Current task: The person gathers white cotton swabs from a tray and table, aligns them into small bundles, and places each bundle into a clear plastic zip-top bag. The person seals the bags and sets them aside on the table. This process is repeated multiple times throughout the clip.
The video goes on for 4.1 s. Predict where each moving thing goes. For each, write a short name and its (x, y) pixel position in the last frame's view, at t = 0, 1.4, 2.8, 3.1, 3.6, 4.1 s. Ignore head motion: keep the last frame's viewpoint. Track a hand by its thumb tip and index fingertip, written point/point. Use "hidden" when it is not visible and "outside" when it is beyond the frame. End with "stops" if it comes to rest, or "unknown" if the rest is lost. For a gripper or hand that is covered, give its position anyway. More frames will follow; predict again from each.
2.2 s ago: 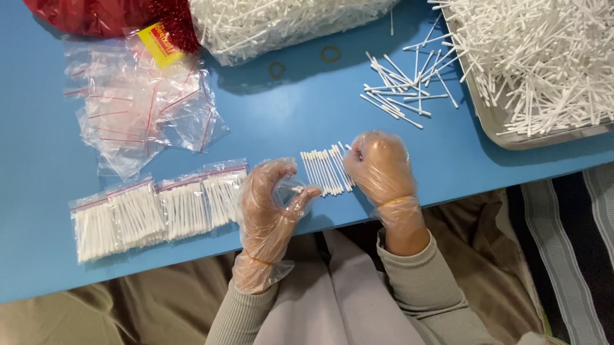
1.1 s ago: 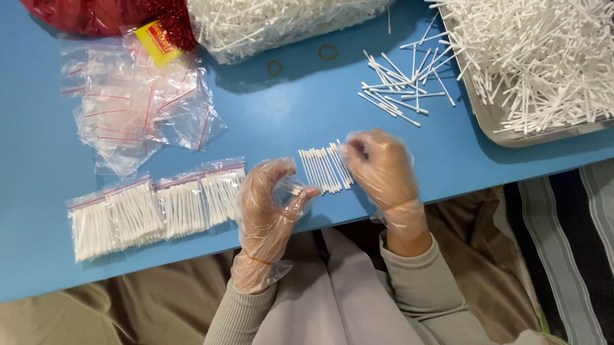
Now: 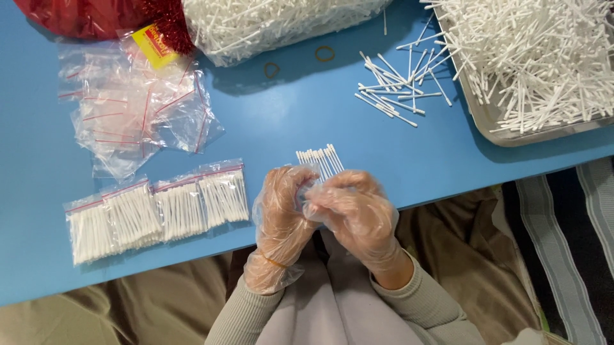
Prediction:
clear zip-top bag with red seal: (305, 197) (308, 195) (299, 197) (304, 198) (282, 196) (293, 199)
white cotton swab: (338, 160) (340, 195) hidden hidden hidden hidden
white cotton swab: hidden hidden (348, 150) (348, 150) (345, 146) (351, 165)
left hand: (322, 188)/(309, 167) (340, 201)/(312, 181) (334, 198)/(304, 181) (335, 195)/(313, 177) (312, 188)/(284, 174) (329, 197)/(300, 182)
right hand: (306, 200)/(311, 199) (353, 195)/(355, 188) (359, 166)/(370, 151) (313, 199)/(313, 195) (341, 142)/(355, 136) (350, 154)/(348, 134)

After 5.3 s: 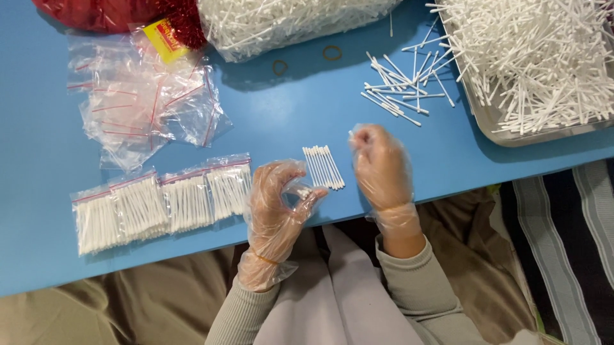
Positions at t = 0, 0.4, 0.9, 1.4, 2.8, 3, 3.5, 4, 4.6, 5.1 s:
clear zip-top bag with red seal: (296, 193) (312, 196) (289, 196) (291, 196) (283, 191) (283, 190) (317, 185) (298, 176) (299, 174) (307, 177)
white cotton swab: (353, 140) (334, 196) hidden hidden hidden hidden hidden hidden hidden hidden
white cotton swab: hidden hidden hidden hidden (332, 155) (334, 152) (345, 183) hidden hidden hidden
white cotton swab: hidden hidden hidden hidden hidden hidden (339, 154) (339, 154) (350, 138) (308, 170)
left hand: (332, 190)/(303, 174) (341, 193)/(318, 178) (323, 190)/(293, 176) (327, 192)/(295, 178) (313, 185)/(284, 169) (315, 183)/(285, 169) (345, 186)/(324, 164) (323, 156)/(296, 141) (333, 174)/(304, 149) (336, 174)/(315, 153)
right hand: (361, 149)/(355, 141) (344, 195)/(348, 190) (329, 158)/(336, 161) (333, 155)/(342, 171) (337, 154)/(346, 173) (331, 155)/(339, 166) (342, 184)/(352, 175) (339, 145)/(345, 139) (352, 139)/(350, 130) (315, 173)/(317, 163)

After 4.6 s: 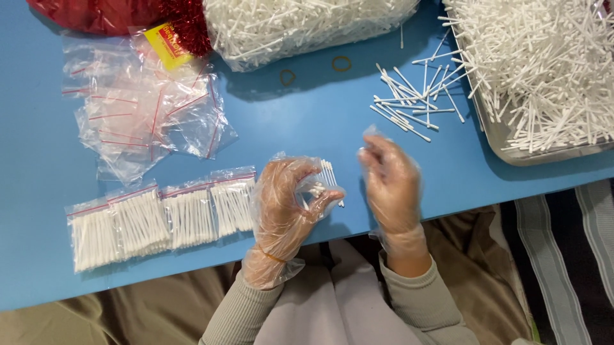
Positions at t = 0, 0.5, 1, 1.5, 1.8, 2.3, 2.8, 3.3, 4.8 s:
clear zip-top bag with red seal: (311, 193) (320, 196) (282, 189) (297, 194) (324, 199) (304, 199) (300, 199) (321, 201) (313, 203)
white cotton swab: (364, 154) (326, 195) hidden hidden hidden hidden hidden hidden hidden
white cotton swab: hidden hidden (334, 167) (359, 154) (370, 199) hidden hidden hidden hidden
white cotton swab: hidden hidden hidden (350, 180) (350, 180) (350, 180) (351, 162) (332, 205) hidden
left hand: (347, 192)/(317, 167) (350, 193)/(329, 172) (314, 185)/(281, 167) (326, 188)/(301, 172) (349, 196)/(329, 179) (335, 191)/(308, 172) (332, 191)/(304, 174) (348, 199)/(328, 179) (346, 205)/(326, 179)
right hand: (364, 154)/(362, 145) (331, 195)/(334, 185) (330, 171)/(340, 173) (356, 157)/(357, 144) (367, 193)/(384, 190) (357, 153)/(359, 154) (357, 167)/(357, 164) (333, 199)/(333, 199) (318, 214)/(322, 207)

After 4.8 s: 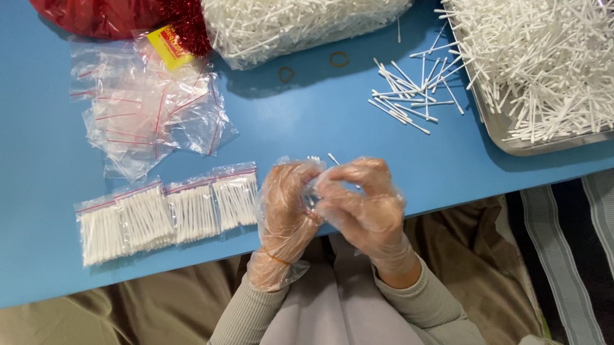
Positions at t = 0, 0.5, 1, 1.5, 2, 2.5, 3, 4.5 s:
clear zip-top bag with red seal: (311, 195) (284, 189) (304, 195) (303, 200) (281, 192) (288, 190) (304, 189) (291, 194)
white cotton swab: (335, 161) (330, 162) (356, 183) hidden hidden hidden hidden hidden
white cotton swab: hidden hidden hidden hidden hidden (323, 158) (342, 174) hidden
left hand: (344, 195)/(322, 170) (318, 185)/(286, 167) (335, 191)/(307, 174) (333, 183)/(309, 171) (315, 187)/(283, 170) (324, 183)/(290, 166) (337, 184)/(308, 169) (324, 190)/(293, 173)
right hand: (314, 203)/(318, 197) (331, 160)/(337, 162) (364, 165)/(375, 163) (309, 189)/(308, 186) (315, 171)/(329, 168) (321, 164)/(329, 168) (338, 168)/(336, 151) (340, 162)/(346, 166)

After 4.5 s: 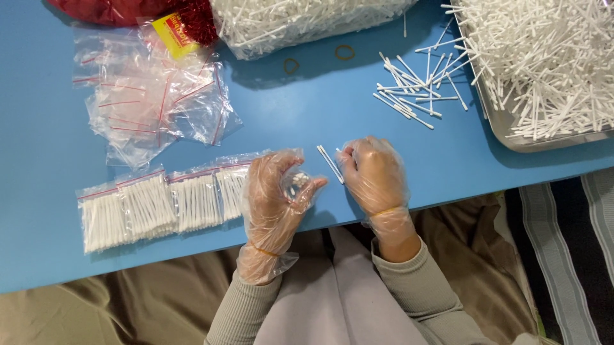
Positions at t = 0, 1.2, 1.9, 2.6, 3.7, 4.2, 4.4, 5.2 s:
clear zip-top bag with red seal: (296, 184) (301, 189) (292, 185) (314, 191) (299, 190) (317, 198) (313, 198) (357, 182)
white cotton swab: (329, 165) (329, 165) (338, 145) (316, 183) hidden hidden hidden hidden
white cotton swab: (332, 164) (332, 164) (332, 164) (332, 164) (355, 173) (318, 206) hidden hidden
left hand: (329, 181)/(299, 163) (333, 182)/(307, 172) (325, 176)/(295, 166) (331, 173)/(323, 157) (326, 181)/(302, 169) (332, 183)/(323, 162) (334, 190)/(327, 172) (368, 187)/(365, 187)
right hand: (344, 155)/(350, 159) (356, 154)/(346, 160) (336, 150)/(339, 147) (314, 181)/(320, 180) (361, 154)/(364, 140) (317, 195)/(320, 189) (361, 177)/(350, 159) (343, 194)/(354, 190)

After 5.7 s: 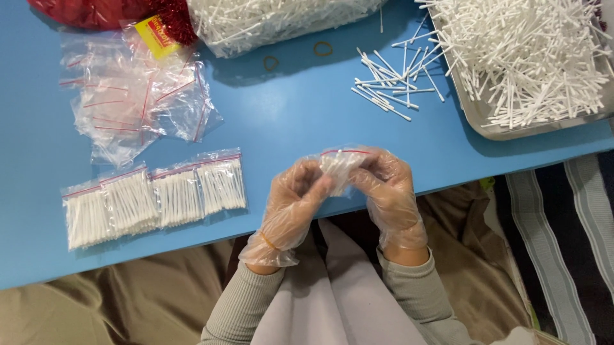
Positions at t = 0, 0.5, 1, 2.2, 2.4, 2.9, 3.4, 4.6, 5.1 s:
left hand: (348, 170)/(342, 173) (344, 189)/(335, 183) (342, 186)/(329, 177) (344, 194)/(342, 176) (339, 194)/(337, 179) (336, 184)/(327, 181) (329, 172)/(323, 152) (338, 178)/(331, 188) (349, 184)/(339, 184)
right hand: (333, 166)/(342, 165) (343, 170)/(346, 170) (326, 185)/(332, 169) (344, 172)/(345, 152) (340, 175)/(342, 161) (327, 183)/(338, 168) (332, 168)/(341, 159) (325, 180)/(330, 166) (324, 178)/(331, 168)

